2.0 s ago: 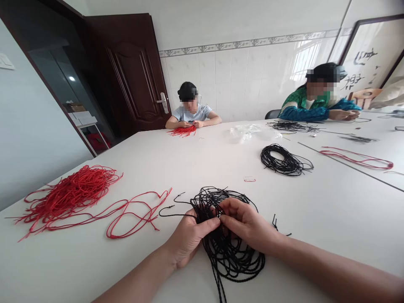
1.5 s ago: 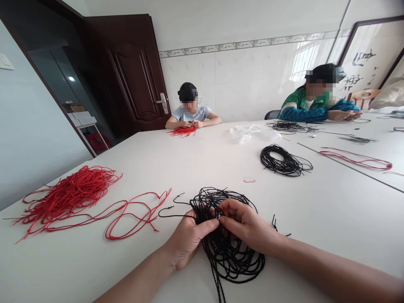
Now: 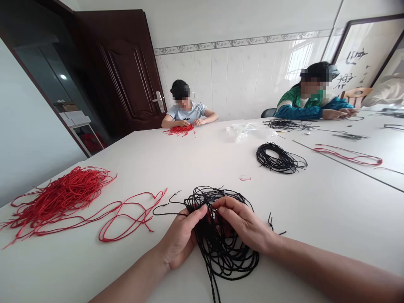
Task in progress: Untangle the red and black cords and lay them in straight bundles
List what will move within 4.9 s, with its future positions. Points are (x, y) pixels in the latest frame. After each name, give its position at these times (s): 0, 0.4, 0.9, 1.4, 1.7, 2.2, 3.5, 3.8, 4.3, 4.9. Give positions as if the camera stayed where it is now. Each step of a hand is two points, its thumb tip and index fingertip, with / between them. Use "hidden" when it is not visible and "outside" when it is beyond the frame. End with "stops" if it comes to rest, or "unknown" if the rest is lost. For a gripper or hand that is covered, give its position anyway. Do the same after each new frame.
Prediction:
left hand: (206, 207)/(215, 212) (202, 207)/(215, 208) (207, 210)/(216, 207) (210, 213)/(218, 208) stops
right hand: (220, 207)/(214, 211) (220, 204)/(214, 212) (218, 206)/(222, 220) (218, 208)/(214, 212) (222, 205)/(220, 208) (221, 205)/(218, 202) (226, 195)/(219, 205) (226, 194)/(219, 206) (225, 207)/(221, 199) (223, 200)/(220, 211)

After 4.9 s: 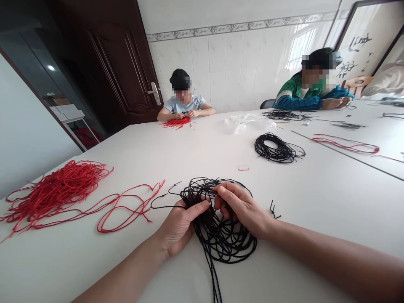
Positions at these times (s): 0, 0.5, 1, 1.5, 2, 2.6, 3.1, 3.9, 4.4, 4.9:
black cord bundle: (220, 221) (220, 221) (223, 221) (225, 219) (226, 220) (229, 220) (231, 221) (230, 220) (231, 194) (239, 209)
left hand: (208, 202)/(213, 201) (202, 196)/(211, 195) (207, 202)/(214, 199) (207, 201)/(209, 198) (204, 198)/(207, 195) (195, 191)/(206, 189) (196, 192)/(213, 190) (197, 192)/(216, 195) unknown
right hand: (220, 190)/(217, 200) (221, 198)/(217, 192) (224, 197)/(220, 194) (224, 199)/(218, 193) (225, 198)/(218, 195) (222, 198)/(217, 188) (223, 203)/(214, 193) (214, 220)/(208, 197) (240, 202)/(224, 190) (297, 234)/(246, 186)

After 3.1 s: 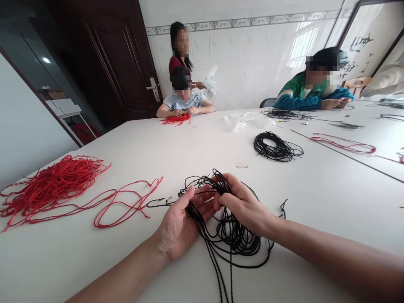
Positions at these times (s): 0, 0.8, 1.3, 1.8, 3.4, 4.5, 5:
black cord bundle: (229, 217) (228, 216) (231, 190) (244, 207) (228, 153) stops
small bunch of red cords: (120, 204) (120, 204) (120, 204) (120, 204) (120, 204) (177, 196) (173, 187)
large tangled pile of red cords: (54, 184) (54, 184) (54, 184) (54, 184) (54, 184) (54, 184) (49, 207)
right hand: (221, 199)/(212, 189) (212, 216)/(206, 194) (238, 198)/(222, 186) (295, 227)/(245, 178) (98, 246)/(93, 208) (172, 193)/(174, 197) (176, 189)/(173, 187)

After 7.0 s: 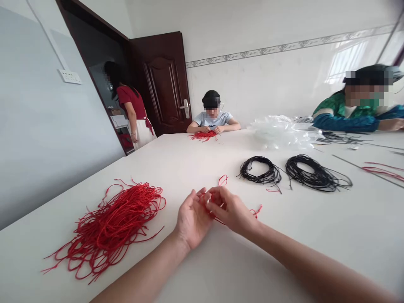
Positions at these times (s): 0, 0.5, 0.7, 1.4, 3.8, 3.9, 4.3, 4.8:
small bunch of red cords: (220, 206) (221, 199) (215, 196) (213, 209) hidden hidden hidden (222, 228)
left hand: (199, 190)/(207, 189) (212, 202)/(211, 200) (214, 203)/(226, 204) (209, 200)/(220, 204) unknown
right hand: (211, 205)/(209, 197) (221, 192)/(224, 187) (218, 198)/(220, 195) (217, 216)/(209, 199) (123, 208)/(114, 212) (103, 229)/(100, 238) (125, 218)/(122, 228) (79, 139)/(79, 141)

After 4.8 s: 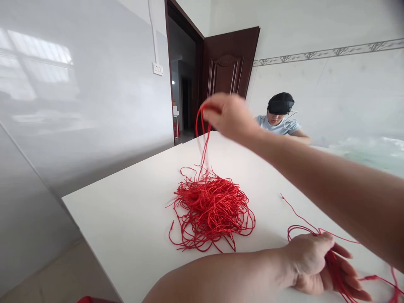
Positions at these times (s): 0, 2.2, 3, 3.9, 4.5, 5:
small bunch of red cords: (338, 265) (353, 281) (363, 279) outside outside outside
left hand: (325, 227)/(348, 241) (326, 233)/(345, 243) (325, 229)/(339, 237) (384, 275)/outside outside unknown
right hand: (207, 110)/(201, 112) (247, 194)/(245, 199) (364, 33)/(354, 36) outside (363, 234)/(353, 220) (378, 205)/(369, 203)

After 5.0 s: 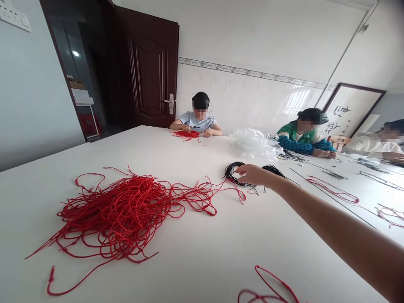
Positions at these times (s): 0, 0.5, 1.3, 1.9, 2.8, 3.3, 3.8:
small bunch of red cords: (255, 266) (260, 273) (253, 269) (254, 270) (248, 262) (245, 257) (234, 236)
right hand: (235, 176)/(234, 176) (204, 183)/(205, 186) (256, 203)/(258, 212) (232, 217)/(233, 219) (232, 182)/(230, 186) (273, 152)/(273, 153) (229, 199)/(229, 200)

